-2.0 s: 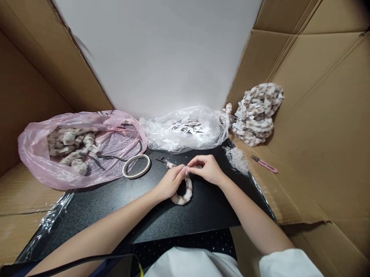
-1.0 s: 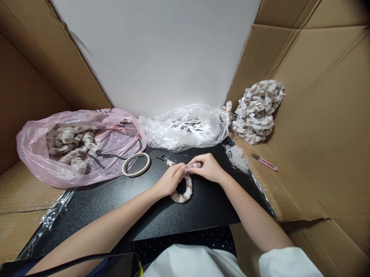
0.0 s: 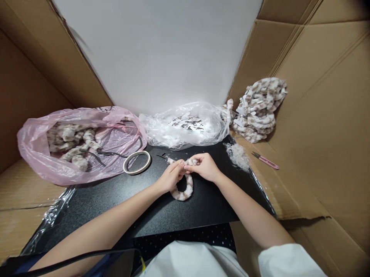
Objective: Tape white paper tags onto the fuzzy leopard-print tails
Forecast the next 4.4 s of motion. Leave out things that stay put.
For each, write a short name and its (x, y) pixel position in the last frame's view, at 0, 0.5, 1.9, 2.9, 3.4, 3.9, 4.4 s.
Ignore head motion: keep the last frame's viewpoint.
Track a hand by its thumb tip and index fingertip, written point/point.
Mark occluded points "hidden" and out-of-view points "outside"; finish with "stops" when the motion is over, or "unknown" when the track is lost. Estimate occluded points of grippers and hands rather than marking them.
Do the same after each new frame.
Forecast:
left hand: (187, 163)/(182, 170) (188, 163)/(183, 169) (185, 160)/(182, 168) (184, 161)/(179, 169) (186, 159)/(185, 172) (188, 161)/(184, 170) (192, 169)/(194, 175)
right hand: (182, 170)/(185, 166) (183, 170)/(181, 157) (182, 166)/(185, 164) (183, 163)/(182, 160) (183, 162)/(185, 161) (184, 160)/(188, 160) (192, 154)/(193, 156)

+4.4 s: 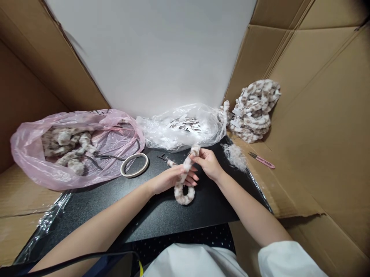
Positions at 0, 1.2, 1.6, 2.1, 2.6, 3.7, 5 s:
left hand: (189, 170)/(192, 176) (184, 159)/(177, 168) (186, 162)/(180, 170) (183, 160)/(177, 169) (185, 162)/(180, 170) (184, 161)/(179, 172) (188, 168)/(184, 178)
right hand: (189, 156)/(191, 157) (182, 161)/(182, 159) (179, 167)/(185, 168) (181, 166)/(181, 158) (179, 168)/(183, 166) (178, 168)/(184, 168) (189, 158)/(191, 159)

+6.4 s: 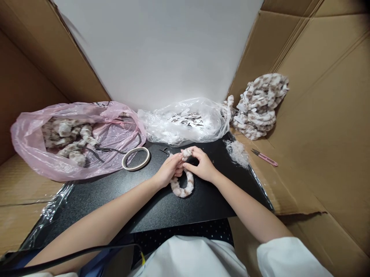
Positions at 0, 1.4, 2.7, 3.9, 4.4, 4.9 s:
right hand: (184, 163)/(182, 155) (184, 160)/(184, 159) (182, 164)/(185, 162) (186, 160)/(185, 160) (184, 162)/(183, 161) (189, 157)/(187, 156)

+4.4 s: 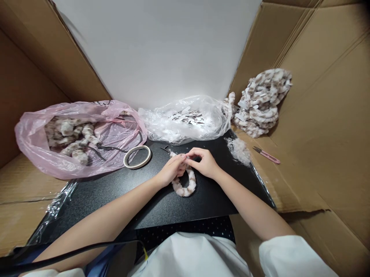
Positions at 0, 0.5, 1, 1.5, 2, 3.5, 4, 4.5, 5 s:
fuzzy leopard-print tail: (184, 192) (184, 191) (185, 191) (185, 191) (184, 190) (178, 189) (180, 183) (160, 158) (137, 123)
left hand: (189, 154)/(184, 162) (187, 155)/(181, 162) (188, 155)/(183, 162) (189, 156)/(185, 163) (191, 157)/(184, 166) (192, 160)/(184, 168) (179, 145)/(181, 150) (139, 106)/(146, 114) (65, 78)/(64, 75)
right hand: (185, 160)/(184, 159) (189, 155)/(188, 154) (186, 159)/(188, 160) (186, 160)/(188, 160) (193, 150)/(194, 154) (202, 153)/(201, 157) (190, 153)/(186, 151) (148, 135)/(150, 138) (159, 139)/(163, 149)

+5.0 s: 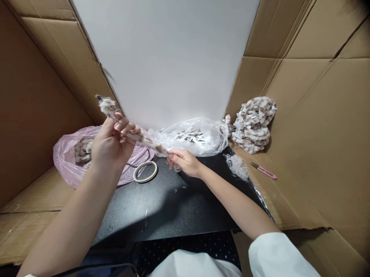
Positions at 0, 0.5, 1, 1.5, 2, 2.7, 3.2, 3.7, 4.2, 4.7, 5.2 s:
fuzzy leopard-print tail: (151, 144) (119, 142) (136, 153) (160, 183) (131, 190) (133, 185) (131, 182) (134, 185) (141, 189) (138, 185) (138, 186)
roll of white tape: (145, 172) (145, 172) (145, 172) (145, 172) (145, 172) (145, 172) (145, 172) (153, 165) stops
left hand: (110, 116)/(114, 118) (49, 115)/(44, 116) (87, 131)/(83, 133) (175, 168)/(174, 173) (158, 170)/(152, 180) (135, 157)/(132, 163) (130, 156)/(128, 160) (138, 158)/(135, 163) (144, 164)/(142, 169) (144, 162)/(141, 166) (144, 160)/(141, 163)
right hand: (167, 156)/(170, 165) (179, 159)/(185, 167) (192, 163)/(197, 171) (179, 168)/(182, 174) (182, 172)/(186, 178) (193, 195)/(192, 177) (145, 208)/(147, 183) (195, 177)/(198, 162) (155, 214)/(156, 188) (200, 193)/(198, 171) (213, 172)/(213, 159)

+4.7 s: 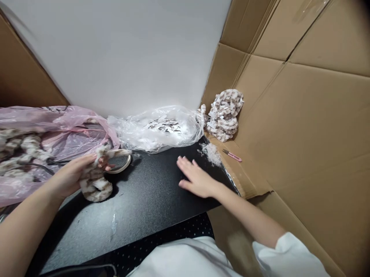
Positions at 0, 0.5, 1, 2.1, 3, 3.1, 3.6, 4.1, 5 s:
fuzzy leopard-print tail: (96, 189) (96, 191) (95, 191) (150, 201) (147, 184) (143, 170) (138, 183) (116, 172) (120, 190)
left hand: (103, 160)/(100, 164) (103, 156)/(99, 161) (104, 157)/(100, 161) (162, 165)/(165, 170) (128, 147)/(125, 155) (113, 142)/(110, 150) (100, 135)/(101, 145) (62, 125)/(58, 135) (98, 151)/(107, 160)
right hand: (178, 185)/(175, 163) (190, 163)/(189, 150) (206, 156)/(194, 159) (165, 160)/(165, 159) (183, 144)/(177, 154) (192, 141)/(185, 151) (175, 154)/(175, 157) (112, 176)/(118, 185) (159, 169)/(155, 161)

